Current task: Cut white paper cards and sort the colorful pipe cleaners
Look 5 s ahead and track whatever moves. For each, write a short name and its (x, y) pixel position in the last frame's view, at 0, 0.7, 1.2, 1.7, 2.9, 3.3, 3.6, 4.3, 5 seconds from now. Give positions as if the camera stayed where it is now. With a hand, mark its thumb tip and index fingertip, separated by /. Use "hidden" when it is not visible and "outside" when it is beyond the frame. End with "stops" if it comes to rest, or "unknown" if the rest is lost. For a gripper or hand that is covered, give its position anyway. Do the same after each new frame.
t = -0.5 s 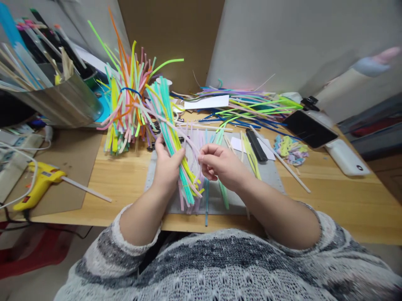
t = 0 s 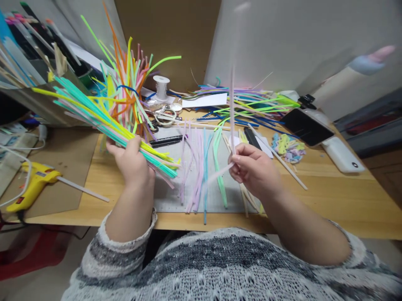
yellow and mint pipe cleaner bundle: (119, 132) (168, 145) (167, 140) (143, 135) (181, 160) (179, 143) (192, 155) (200, 156) (198, 163)
lilac pipe cleaner: (232, 130) (200, 130) (194, 173) (192, 174) (198, 161) hidden hidden hidden hidden
left hand: (143, 136)/(133, 130) (185, 147)/(179, 140) (188, 148)/(183, 142) (164, 135)/(159, 134) (190, 160)/(194, 152) (184, 143)/(185, 141) (198, 154)/(191, 143) (200, 157)/(203, 148) (201, 171)/(207, 154)
right hand: (230, 157)/(235, 159) (206, 159)/(210, 161) (195, 178)/(200, 182) (216, 213)/(218, 214) (197, 163)/(203, 172) (189, 161)/(191, 163) (190, 172)/(193, 165) (207, 171)/(204, 171) (199, 179)/(197, 176)

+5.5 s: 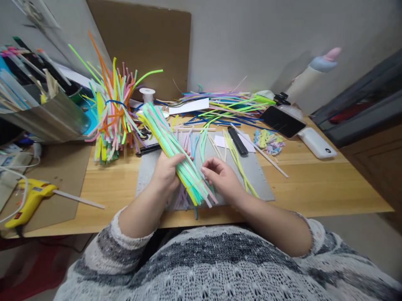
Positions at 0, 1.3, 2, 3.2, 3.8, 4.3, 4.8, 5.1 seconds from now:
yellow and mint pipe cleaner bundle: (175, 153) (140, 140) (112, 142) (155, 146) (173, 147) (175, 148) (162, 140) (163, 140)
mint green pipe cleaner: hidden (194, 179) (261, 123) (198, 160) stops
cream pipe cleaner: hidden hidden hidden hidden hidden (188, 158) (178, 152) (180, 154)
left hand: (189, 156)/(183, 150) (159, 141)/(152, 138) (125, 139)/(118, 134) (160, 148)/(162, 134) (179, 153)/(180, 148) (185, 154)/(182, 147) (184, 156)/(175, 146) (182, 152)/(172, 145)
right hand: (200, 170)/(204, 171) (212, 192)/(214, 194) (303, 149)/(311, 151) (209, 190)/(218, 198) (195, 189)/(189, 178) (201, 186)/(192, 182) (203, 183)/(203, 184) (205, 188)/(207, 193)

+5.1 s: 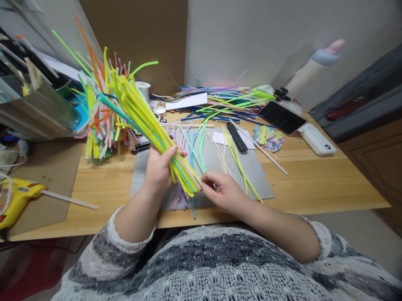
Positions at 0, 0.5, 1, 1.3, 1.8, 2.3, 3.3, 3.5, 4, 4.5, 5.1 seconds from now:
yellow and mint pipe cleaner bundle: (157, 135) (114, 137) (128, 135) (132, 131) (132, 134) (110, 141) (134, 143) (129, 141) (123, 129) (128, 133) (157, 150)
cream pipe cleaner: (177, 150) (235, 171) (237, 147) (221, 158) (222, 162) (222, 162) (222, 162) (222, 162) hidden hidden hidden
left hand: (179, 148)/(168, 141) (130, 135)/(121, 134) (143, 136)/(139, 134) (148, 138)/(142, 135) (147, 156)/(149, 133) (115, 148)/(124, 135) (145, 149)/(147, 138) (136, 148)/(140, 136) (146, 155)/(145, 140) (147, 155)/(148, 140) (166, 142)/(162, 144)
right hand: (203, 186)/(205, 191) (299, 192)/(311, 201) (248, 173)/(253, 178) (228, 183)/(237, 189) (193, 215)/(194, 214) (192, 230)/(191, 231) (190, 197)/(191, 204) (184, 208)/(187, 214) (198, 194)/(206, 203) (204, 196)/(206, 203) (205, 179)/(202, 185)

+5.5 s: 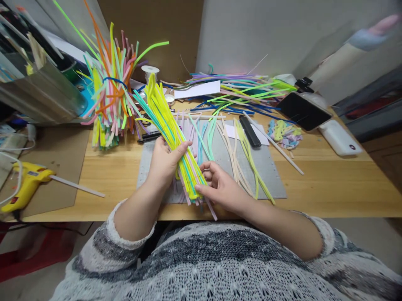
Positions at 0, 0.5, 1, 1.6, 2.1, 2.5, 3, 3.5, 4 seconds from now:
yellow and mint pipe cleaner bundle: (173, 140) (173, 126) (176, 135) (186, 141) (195, 143) (195, 144) (198, 147) (200, 146) (197, 150)
left hand: (192, 142)/(176, 139) (177, 139)/(189, 131) (193, 149)/(190, 139) (200, 155)/(195, 144) (206, 165)/(200, 146) (202, 161)/(199, 144) (200, 162)/(203, 150) (202, 163)/(206, 150) (198, 167)/(205, 153)
right hand: (193, 189)/(198, 174) (211, 167)/(214, 160) (205, 177)/(209, 172) (205, 172)/(208, 180) (201, 178)/(210, 180) (200, 177)/(208, 166) (209, 169)/(212, 161) (202, 172)/(208, 157) (208, 167)/(206, 159)

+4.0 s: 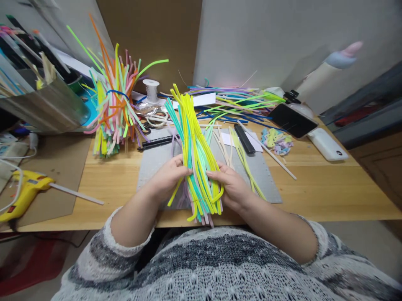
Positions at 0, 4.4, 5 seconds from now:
yellow and mint pipe cleaner bundle: (195, 157) (86, 76) (86, 76)
multicolor pipe cleaner bundle with blue tie: (115, 106) (121, 111) (100, 99)
left hand: (196, 173)/(203, 160) (107, 90)/(94, 85) (109, 85)/(104, 83)
right hand: (205, 173)/(203, 165) (261, 152)/(257, 151) (263, 151)/(258, 152)

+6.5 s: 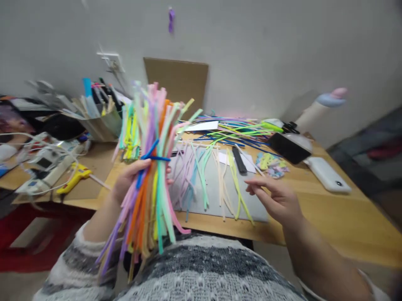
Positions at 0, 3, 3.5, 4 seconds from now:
multicolor pipe cleaner bundle with blue tie: (150, 167) hidden (132, 186) (146, 175)
right hand: (256, 188)/(248, 183) (245, 191)/(253, 202) (239, 185)/(238, 191) (223, 186)/(223, 193)

